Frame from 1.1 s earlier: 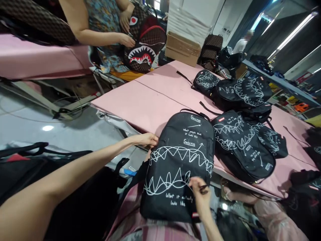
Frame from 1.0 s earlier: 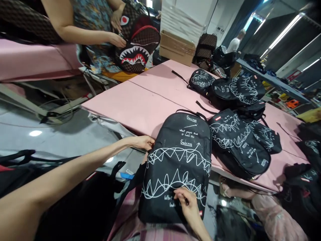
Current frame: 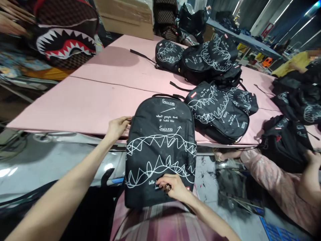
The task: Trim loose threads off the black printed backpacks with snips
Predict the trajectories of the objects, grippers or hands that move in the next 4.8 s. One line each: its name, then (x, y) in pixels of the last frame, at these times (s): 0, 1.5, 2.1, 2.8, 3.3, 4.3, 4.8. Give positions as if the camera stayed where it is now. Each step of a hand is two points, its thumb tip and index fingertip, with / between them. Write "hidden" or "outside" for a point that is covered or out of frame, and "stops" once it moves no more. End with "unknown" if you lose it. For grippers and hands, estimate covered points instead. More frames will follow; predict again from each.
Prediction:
black backpack with white scribble print: (160, 151) (162, 168) (166, 168) (165, 158) (169, 156) (169, 151) (116, 163)
small metal thread snips: (165, 187) (180, 175) (191, 183) (194, 190) (196, 195) (203, 167) (200, 176)
left hand: (128, 122)/(130, 120) (169, 152)/(176, 137) (171, 185)/(158, 204) (169, 194)/(154, 204) (167, 192)/(171, 186) (180, 181)/(184, 183) (75, 159)/(78, 145)
right hand: (162, 186)/(154, 187) (174, 176)/(179, 185) (182, 181)/(181, 186) (178, 196)/(173, 193) (190, 190)/(182, 194) (191, 166)/(194, 172) (168, 142)/(166, 139)

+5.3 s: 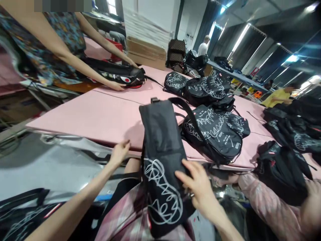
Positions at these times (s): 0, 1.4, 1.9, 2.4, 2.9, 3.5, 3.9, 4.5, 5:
black backpack with white scribble print: (165, 166) (177, 146) (176, 169) (173, 164) (178, 160) (172, 161) (174, 162) (177, 163) (178, 163)
small metal thread snips: (191, 194) hidden (177, 202) (177, 213) (178, 227) hidden hidden (182, 223) (178, 223)
left hand: (133, 138)/(133, 134) (180, 152)/(195, 148) (162, 186)/(155, 211) (158, 197)/(153, 195) (164, 192)/(150, 209) (162, 192)/(161, 195) (167, 187)/(165, 196) (161, 171)/(153, 179) unknown

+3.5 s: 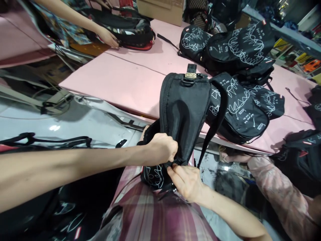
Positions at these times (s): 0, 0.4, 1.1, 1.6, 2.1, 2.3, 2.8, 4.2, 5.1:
black backpack with white scribble print: (181, 131) (182, 132) (185, 133) (186, 133) (182, 134) (180, 137) (181, 135) (187, 64) (171, 37)
small metal thread snips: hidden hidden (184, 186) (181, 185) (180, 183) (185, 178) (187, 154) (249, 49) (259, 49)
left hand: (168, 157)/(167, 159) (173, 153)/(170, 160) (164, 136)/(156, 143) unknown
right hand: (173, 177)/(167, 170) (179, 177)/(171, 168) (181, 179)/(175, 167) (178, 178)/(172, 167) (178, 173)/(170, 165) (183, 169)/(176, 164) (190, 146)/(188, 140) (245, 41)/(241, 49) (269, 40)/(254, 40)

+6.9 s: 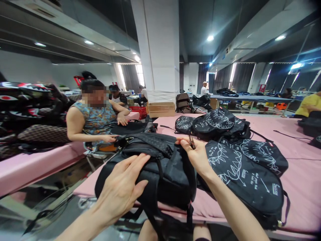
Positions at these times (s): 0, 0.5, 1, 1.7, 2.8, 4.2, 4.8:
black backpack with white scribble print: (153, 173) (145, 174) (141, 174) (150, 175) (160, 194) (154, 206) (152, 193)
small metal thread snips: (192, 143) (174, 132) (160, 131) (168, 127) (201, 132) (186, 152) (203, 152)
left hand: (140, 177)/(147, 158) (158, 175)/(161, 161) (159, 190)/(153, 187) (120, 130)/(137, 134) (152, 168)/(160, 153) (162, 223)/(162, 175) (144, 179)/(152, 167)
right hand: (181, 139)/(176, 140) (160, 139)/(154, 140) (152, 135)/(163, 140) (156, 131)/(169, 136) (190, 140)/(193, 142) (173, 165)/(180, 164) (186, 153)/(187, 157)

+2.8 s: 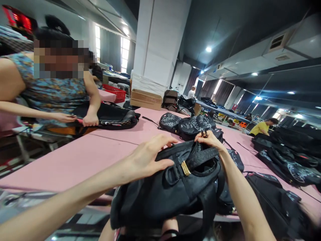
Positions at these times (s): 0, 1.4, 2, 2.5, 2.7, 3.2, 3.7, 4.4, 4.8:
black backpack with white scribble print: (168, 184) (178, 191) (171, 181) (172, 182) (176, 215) (174, 228) (163, 164) (164, 161) (162, 166)
small metal thread snips: (204, 135) (201, 149) (215, 151) (226, 182) (225, 236) outside (200, 171) (198, 157) (196, 163)
left hand: (170, 159)/(176, 147) (186, 203)/(185, 166) (164, 168)/(168, 159) (162, 178)/(175, 170) (159, 236)/(179, 237) outside (165, 124)/(163, 126) (164, 158)/(163, 162) (159, 165)/(159, 165)
right hand: (195, 140)/(195, 142) (193, 159)/(192, 159) (203, 150)/(199, 154) (212, 176)/(210, 165) outside/(200, 211) outside/(202, 237) (189, 170)/(193, 176) (187, 158)/(192, 163) (187, 162)/(186, 163)

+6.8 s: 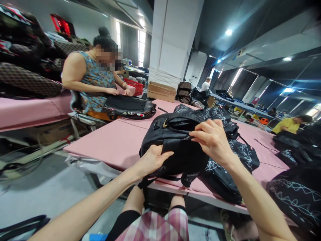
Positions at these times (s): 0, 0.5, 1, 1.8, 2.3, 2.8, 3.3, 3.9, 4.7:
black backpack with white scribble print: (174, 146) (173, 145) (175, 142) (159, 185) (158, 186) (158, 187) (157, 184) (156, 188) (158, 186)
small metal thread snips: (191, 137) (190, 139) (203, 164) (183, 172) (183, 173) (184, 174) (185, 187) (184, 186) (185, 199)
left hand: (172, 152)/(169, 157) (172, 152)/(171, 153) (169, 139)/(174, 149) (155, 168)/(165, 175) (155, 167)/(165, 172) (152, 165)/(166, 173) (146, 176)/(159, 181) (152, 176)/(154, 175) (175, 203)/(176, 205)
right hand: (191, 135)/(189, 135) (189, 136)/(187, 135) (196, 163)/(194, 159) (177, 175)/(180, 181) (178, 172)/(180, 179) (178, 173)/(180, 179) (179, 185)/(181, 192) (179, 184)/(181, 192) (177, 203)/(180, 205)

